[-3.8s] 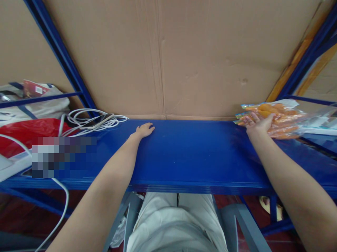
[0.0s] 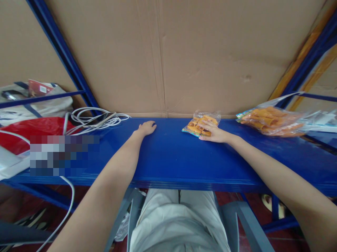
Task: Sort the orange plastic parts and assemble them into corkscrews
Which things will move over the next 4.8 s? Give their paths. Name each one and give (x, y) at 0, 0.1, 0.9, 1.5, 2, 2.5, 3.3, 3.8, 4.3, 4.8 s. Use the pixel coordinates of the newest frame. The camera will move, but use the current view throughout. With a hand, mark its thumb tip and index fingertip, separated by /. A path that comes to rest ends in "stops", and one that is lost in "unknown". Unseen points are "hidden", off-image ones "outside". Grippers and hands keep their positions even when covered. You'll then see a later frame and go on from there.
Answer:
clear plastic bag with colorful header: (202, 124) (202, 124) (201, 124) (195, 121) (192, 120) (192, 120) (194, 109) (195, 115) (200, 111) (202, 111)
bunch of orange plastic parts: (201, 125) (201, 125) (200, 125) (195, 122) (193, 122) (193, 121) (194, 111) (196, 118) (200, 116) (200, 114)
left hand: (155, 124)/(154, 122) (159, 125)/(159, 120) (183, 133)/(189, 128) (180, 125)/(184, 125) (179, 122)/(181, 123) (181, 126)/(185, 120) (187, 108)/(183, 102) (185, 115)/(187, 117) (190, 112)/(191, 109) (190, 113)/(193, 112)
right hand: (199, 138)/(194, 124) (199, 138)/(195, 125) (197, 136)/(193, 126) (200, 128)/(194, 122) (204, 126)/(202, 127) (206, 123)/(203, 124) (205, 99)/(203, 102) (202, 111)/(206, 111) (208, 103)/(210, 104) (209, 102)/(212, 106)

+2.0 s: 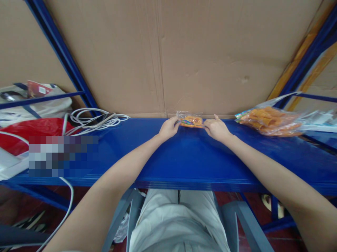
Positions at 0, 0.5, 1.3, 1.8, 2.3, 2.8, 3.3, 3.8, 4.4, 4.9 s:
clear plastic bag with colorful header: (191, 120) (191, 121) (193, 110) (195, 115) (199, 112) (201, 111) (204, 106) (205, 102) (200, 87) (183, 103)
bunch of orange plastic parts: (192, 122) (192, 121) (193, 111) (195, 118) (199, 116) (199, 115) (199, 117) (197, 125) stops
left hand: (179, 123)/(180, 123) (180, 127)/(184, 120) (186, 109)/(182, 102) (184, 116)/(186, 117) (189, 113)/(190, 110) (189, 113)/(192, 112) (192, 111)/(193, 110) (191, 107)/(191, 109) (187, 89)/(183, 93) (168, 104)/(165, 99)
right hand: (204, 127)/(201, 127) (205, 123)/(203, 124) (203, 100)/(202, 102) (201, 111)/(205, 111) (207, 103)/(208, 105) (208, 103)/(211, 106) (214, 94)/(214, 99) (217, 88)/(215, 92) (215, 66)/(215, 68) (201, 99)/(199, 103)

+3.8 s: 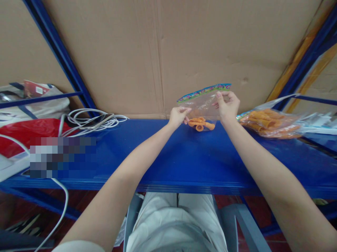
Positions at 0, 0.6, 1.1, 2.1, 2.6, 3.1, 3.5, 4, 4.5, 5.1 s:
clear plastic bag with colorful header: (204, 104) (200, 89) (182, 104) (185, 119) (188, 120) (190, 116) (187, 121) (188, 127) (198, 121) (201, 102)
left hand: (191, 109)/(190, 110) (186, 90)/(183, 94) (167, 106)/(164, 100) (170, 111)/(168, 107) (175, 107)/(174, 108) (172, 107)/(173, 109) (172, 111)/(171, 103) (175, 121)/(177, 104) (185, 129)/(186, 114) (178, 125)/(195, 118)
right hand: (217, 89)/(215, 94) (214, 68)/(214, 69) (200, 101)/(199, 105) (201, 113)/(204, 109) (205, 110)/(207, 115) (206, 102)/(205, 111) (202, 107)/(202, 113) (206, 109)/(203, 112) (213, 109)/(213, 111) (220, 105)/(218, 104)

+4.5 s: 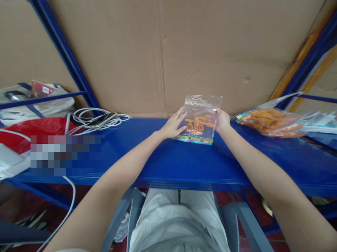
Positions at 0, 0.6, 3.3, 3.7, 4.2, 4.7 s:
clear plastic bag with colorful header: (200, 120) (203, 101) (128, 115) (129, 114) (127, 115) (125, 115)
left hand: (187, 128)/(188, 113) (179, 124)/(197, 117) (140, 128)/(141, 125) (139, 129)/(140, 125) (139, 124)/(139, 123) (144, 122)/(142, 117)
right hand: (215, 108)/(215, 110) (222, 104)/(219, 103) (199, 126)/(195, 124) (198, 127)/(197, 128) stops

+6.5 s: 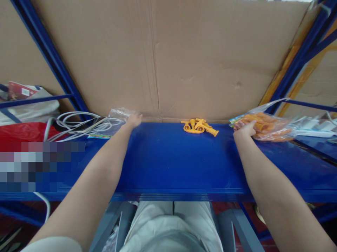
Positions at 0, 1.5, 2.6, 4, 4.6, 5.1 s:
clear plastic bag with colorful header: (261, 122) (227, 111) (178, 122) (184, 121) (183, 120) (182, 124)
bunch of orange plastic parts: (260, 121) (224, 109) (177, 121) (182, 122) stops
right hand: (253, 122)/(242, 119) (213, 113)/(209, 115) (189, 117)/(188, 116) (190, 114)/(192, 116) stops

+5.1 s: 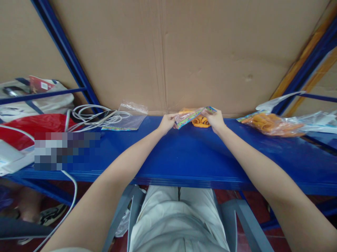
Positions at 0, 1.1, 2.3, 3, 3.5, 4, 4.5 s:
clear plastic bag with colorful header: (191, 116) (196, 113) (187, 108) (188, 119) (189, 117) (190, 116) (195, 113)
bunch of orange plastic parts: (189, 115) (192, 120) (187, 122) stops
left hand: (181, 115)/(184, 116) (184, 118)/(185, 117) (171, 99)/(172, 104) (178, 106)/(172, 110) (179, 104)/(171, 113) (175, 100)/(171, 111) (177, 109)/(173, 114)
right hand: (197, 109)/(198, 111) (198, 110)/(200, 113) (197, 114)/(190, 115) (198, 115)/(205, 110) (202, 109)/(207, 109) (203, 108)/(208, 110) (213, 103)/(218, 106)

